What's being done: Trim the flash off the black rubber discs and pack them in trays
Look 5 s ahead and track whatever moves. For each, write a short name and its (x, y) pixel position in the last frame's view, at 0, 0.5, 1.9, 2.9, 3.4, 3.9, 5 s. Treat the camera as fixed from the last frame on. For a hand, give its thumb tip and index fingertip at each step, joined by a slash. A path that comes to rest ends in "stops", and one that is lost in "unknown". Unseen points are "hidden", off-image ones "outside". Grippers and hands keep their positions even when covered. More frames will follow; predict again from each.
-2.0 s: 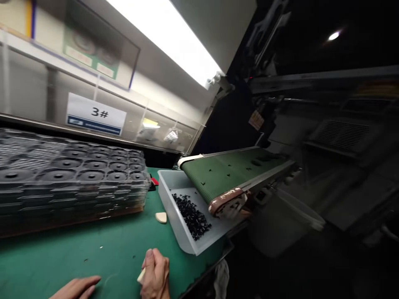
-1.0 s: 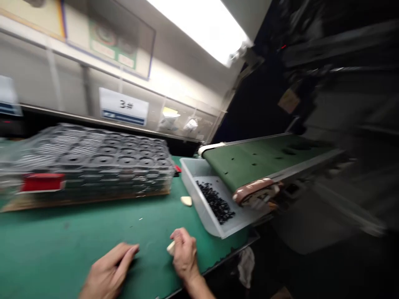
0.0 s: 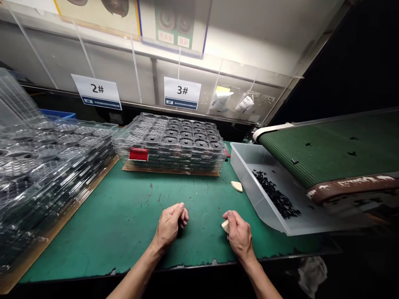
cream wedge-shaped sponge: (226, 225) (225, 225) (225, 226) (224, 226) (217, 245) hidden (208, 287)
left hand: (184, 202)/(185, 217) (185, 206)/(185, 209) (178, 203)/(181, 214) (178, 201)/(182, 215) (181, 211)/(182, 232) (186, 254)/(181, 291) (180, 259)/outside
right hand: (230, 213)/(224, 220) (230, 212)/(223, 221) (228, 212)/(223, 221) (227, 212)/(222, 221) (219, 221)/(216, 227) (192, 280)/(185, 275) (209, 258)/(209, 270)

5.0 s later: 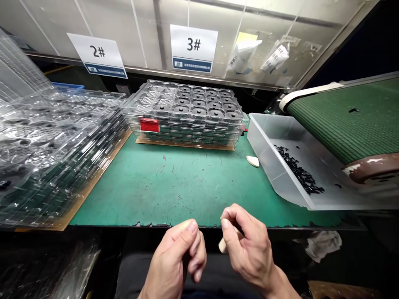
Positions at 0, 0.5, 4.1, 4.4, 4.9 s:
cream wedge-shaped sponge: (223, 245) (226, 250) (275, 207) (264, 224) (235, 266)
left hand: (196, 220)/(193, 256) (191, 214)/(195, 247) unknown
right hand: (225, 222)/(225, 232) (223, 225)/(226, 236) (274, 209)/(257, 203) (257, 228)/(254, 223) (236, 276)/(230, 270)

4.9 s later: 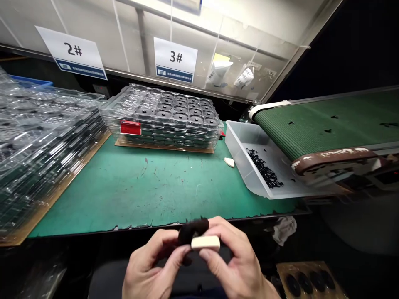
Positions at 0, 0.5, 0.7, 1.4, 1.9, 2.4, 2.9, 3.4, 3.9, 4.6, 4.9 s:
cream wedge-shaped sponge: (206, 243) (199, 235) (206, 225) (204, 233) (212, 216) (198, 241) (196, 260) (191, 239) (181, 242) (186, 232) (165, 252)
black rubber disc: (193, 233) (187, 235) (184, 235) (181, 242) (176, 245) (177, 250) (176, 252) (179, 257) (177, 256) (174, 244) (170, 261)
left hand: (185, 244)/(186, 242) (191, 249)/(183, 215) (188, 253)/(179, 209) (186, 265)/(177, 219) (168, 254)/(175, 220) (165, 227)/(178, 222) (167, 228)/(183, 227) (170, 231)/(187, 230) (170, 229)/(188, 231) (161, 226)/(176, 223) (164, 230)/(180, 235)
right hand: (207, 251)/(202, 247) (199, 234)/(193, 244) (205, 222)/(198, 227) (204, 247)/(210, 262) (211, 219)/(212, 231) (199, 248)/(205, 262) (196, 253)/(202, 266) (194, 247)/(190, 252) (190, 244)/(183, 248) (190, 237)/(189, 246) (176, 252)/(172, 253)

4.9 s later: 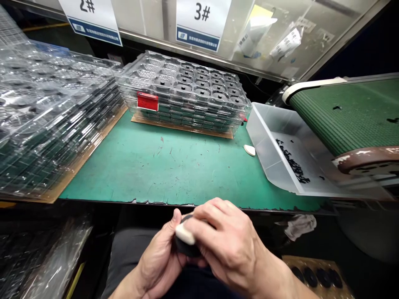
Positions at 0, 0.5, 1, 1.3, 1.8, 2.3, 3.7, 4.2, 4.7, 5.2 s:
cream wedge-shaped sponge: (185, 233) (176, 243) (194, 219) (198, 215) (192, 225) (184, 228) (186, 204) (175, 216) (195, 241) (192, 247)
black rubber disc: (188, 241) (186, 251) (177, 217) (178, 217) (177, 216) (175, 239) (167, 203) (171, 237) (178, 213) (178, 216)
left hand: (182, 210)/(199, 218) (181, 212)/(199, 224) (168, 217)/(171, 194) (166, 214)/(172, 195) (165, 207)/(174, 194) (170, 212)/(187, 219) (153, 202)/(160, 182) (163, 207)/(178, 216) (170, 202)/(176, 192) (191, 215)/(184, 198)
right hand: (198, 235)/(193, 235) (190, 239)/(186, 236) (193, 225)/(197, 238) (196, 225)/(200, 237) (195, 227)/(202, 240) (190, 234)/(190, 234) (187, 208)/(181, 211) (183, 215)/(172, 208) (187, 214)/(194, 234) (192, 217)/(184, 234)

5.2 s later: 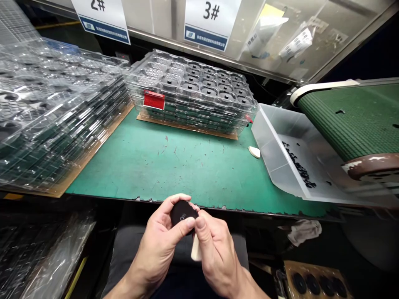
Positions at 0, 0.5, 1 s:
cream wedge-shaped sponge: (196, 248) (208, 238) (204, 253)
black rubber disc: (183, 216) (193, 216) (190, 218)
left hand: (196, 215)/(189, 198) (195, 220)/(190, 192) (189, 204)/(191, 201)
right hand: (198, 218)/(189, 235) (207, 208)/(201, 230) (196, 221)/(204, 248)

